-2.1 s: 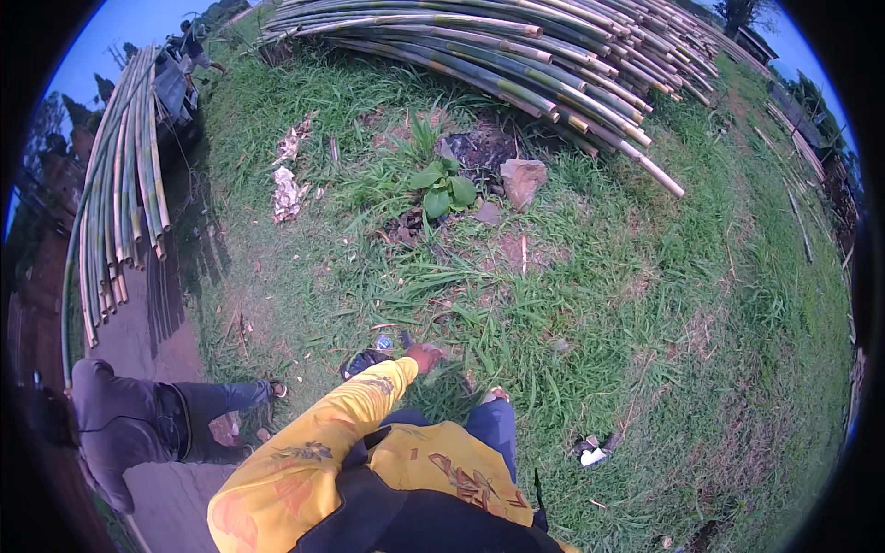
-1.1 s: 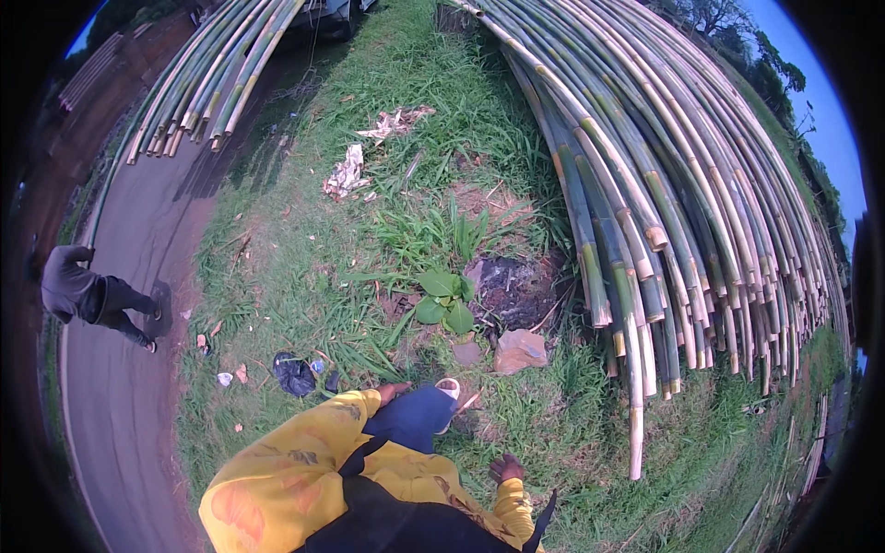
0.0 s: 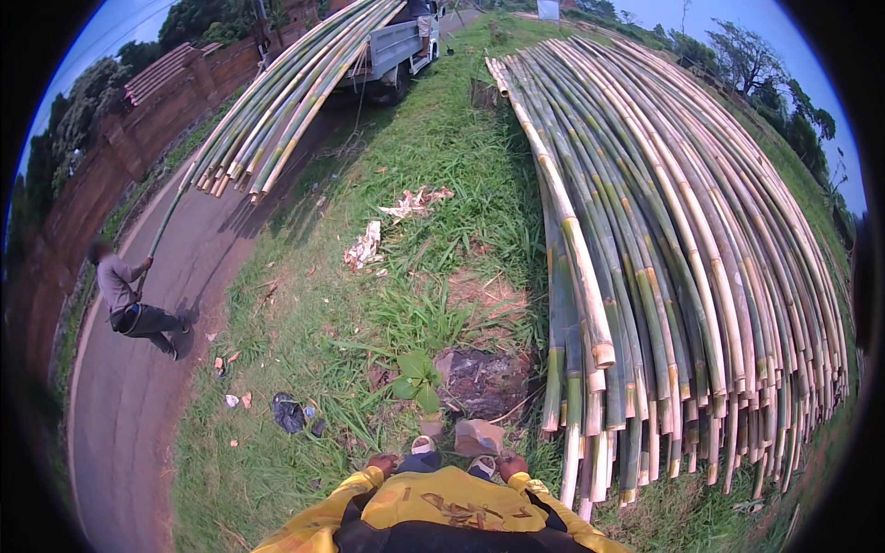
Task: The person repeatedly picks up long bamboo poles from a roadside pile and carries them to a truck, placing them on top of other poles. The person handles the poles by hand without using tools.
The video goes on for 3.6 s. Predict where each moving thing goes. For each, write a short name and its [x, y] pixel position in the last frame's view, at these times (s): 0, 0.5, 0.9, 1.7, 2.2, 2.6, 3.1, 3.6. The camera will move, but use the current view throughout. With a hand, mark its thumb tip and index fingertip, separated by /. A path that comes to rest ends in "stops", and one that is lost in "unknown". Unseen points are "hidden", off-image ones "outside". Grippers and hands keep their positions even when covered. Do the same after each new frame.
long green bamboo pole with a pale end: hidden hidden hidden [581, 276] [581, 276] [581, 276] [582, 262] [603, 242]
left hand: [395, 463]/[400, 454] [373, 442]/[381, 443] [369, 438]/[375, 438] [399, 447]/[399, 446] [429, 434]/[426, 434] [439, 430]/[434, 430] [432, 434]/[430, 434] [453, 429]/[451, 429]
right hand: [496, 460]/[501, 453] [485, 448]/[490, 442] [480, 459]/[488, 453] [657, 398]/[648, 402] [634, 395]/[649, 395] [602, 398]/[606, 400] [577, 375]/[566, 385] [607, 365]/[602, 374]

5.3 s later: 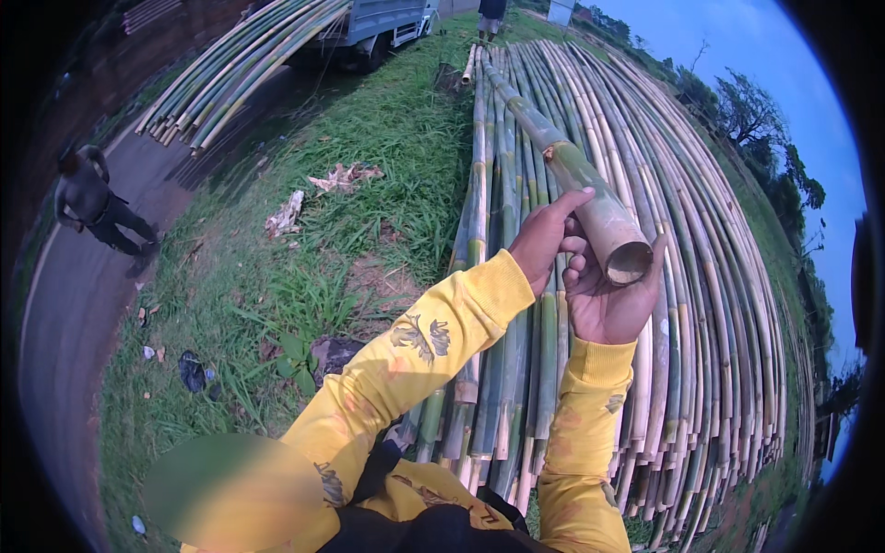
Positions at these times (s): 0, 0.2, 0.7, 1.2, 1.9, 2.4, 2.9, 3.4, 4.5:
long green bamboo pole with a pale end: [550, 142] [568, 113] [572, 81] [489, 138] [306, 125] [230, 138] [161, 160] [111, 171] [86, 162]
left hand: [589, 190]/[587, 219] [586, 154]/[601, 177] [467, 230]/[482, 234] [305, 371]/[312, 373] [253, 483]/[257, 480] [165, 432]/[169, 433] [112, 259]/[123, 257] [68, 228]/[78, 220] [58, 208]/[62, 202]
right hand: [663, 233]/[589, 210] [692, 184]/[627, 148] [704, 136]/[635, 99] [523, 203]/[487, 199] [194, 228]/[200, 218] [150, 216]/[155, 217] [118, 229]/[119, 230] [77, 229]/[78, 228] [61, 208]/[62, 208]

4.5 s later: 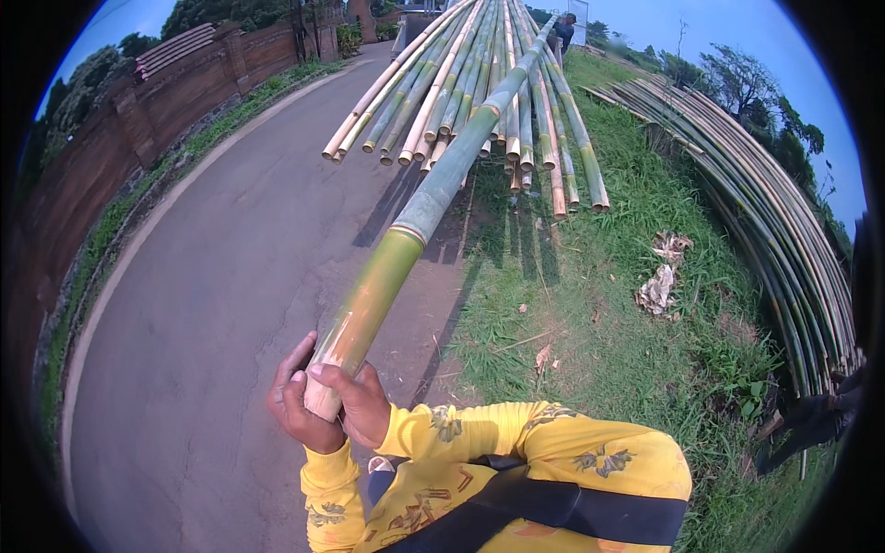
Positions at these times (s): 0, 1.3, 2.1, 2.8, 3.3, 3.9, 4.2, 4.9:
long green bamboo pole with a pale end: [456, 166] [486, 204] [488, 169] [385, 139] [325, 106] [370, 79] [402, 84] [425, 76]
left hand: [299, 376]/[308, 336] [453, 415]/[445, 411] [484, 396]/[481, 398] [353, 332]/[362, 331] [320, 225]/[325, 231] [378, 138]/[382, 148] [402, 129]/[405, 139] [423, 114]/[421, 122]
right hand: [319, 367]/[311, 360] [410, 454]/[419, 447] [438, 433]/[451, 420] [321, 383]/[323, 376] [287, 269]/[284, 270] [354, 161]/[353, 168] [381, 149]/[381, 156] [406, 127]/[406, 133]

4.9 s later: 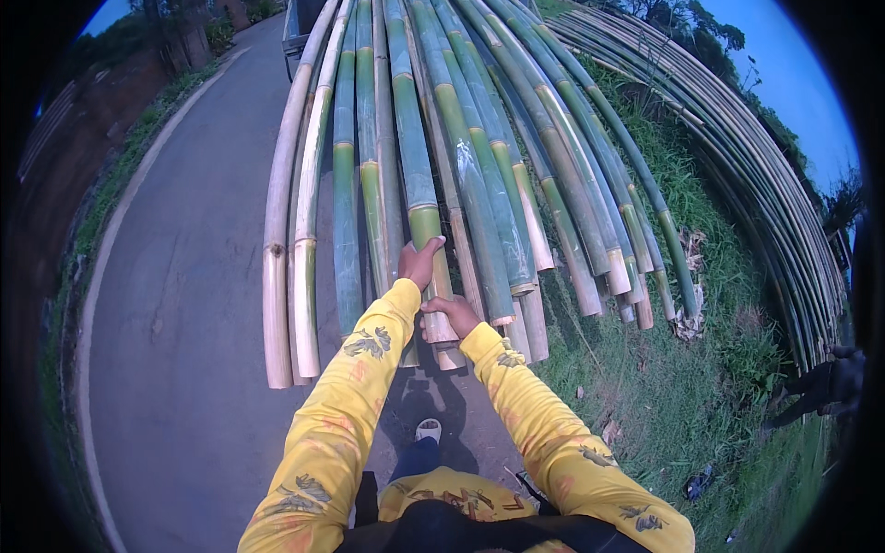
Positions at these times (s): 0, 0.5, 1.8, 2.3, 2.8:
left hand: [439, 238]/[429, 244] [440, 261]/[418, 258] [563, 489]/[556, 478] [681, 524]/[678, 519] [679, 516]/[678, 512]
right hand: [426, 305]/[422, 306] [445, 315]/[467, 282] outside outside outside

